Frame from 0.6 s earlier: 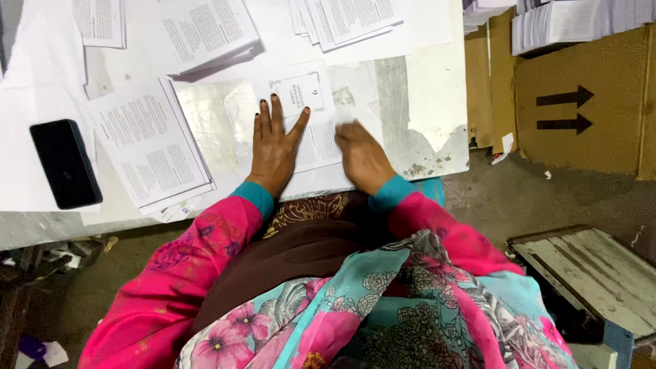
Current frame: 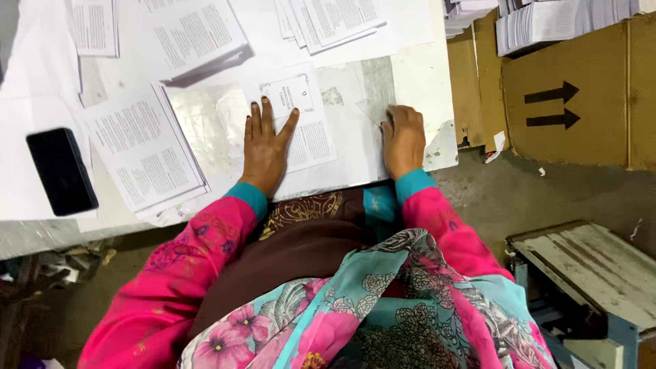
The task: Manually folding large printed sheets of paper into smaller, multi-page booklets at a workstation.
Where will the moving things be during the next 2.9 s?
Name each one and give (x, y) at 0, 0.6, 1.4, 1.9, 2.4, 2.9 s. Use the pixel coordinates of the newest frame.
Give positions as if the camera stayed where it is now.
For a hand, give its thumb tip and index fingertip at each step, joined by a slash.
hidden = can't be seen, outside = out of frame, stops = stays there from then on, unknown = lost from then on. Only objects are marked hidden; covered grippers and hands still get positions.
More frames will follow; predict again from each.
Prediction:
left hand: (279, 137)/(296, 111) (280, 141)/(296, 117) (278, 143)/(293, 119) (278, 144)/(293, 119) (275, 144)/(284, 124) (272, 151)/(279, 135)
right hand: (388, 124)/(389, 110) (347, 148)/(341, 141) (331, 67)/(334, 65) (340, 147)/(333, 150) (370, 124)/(366, 116) (338, 149)/(337, 132)

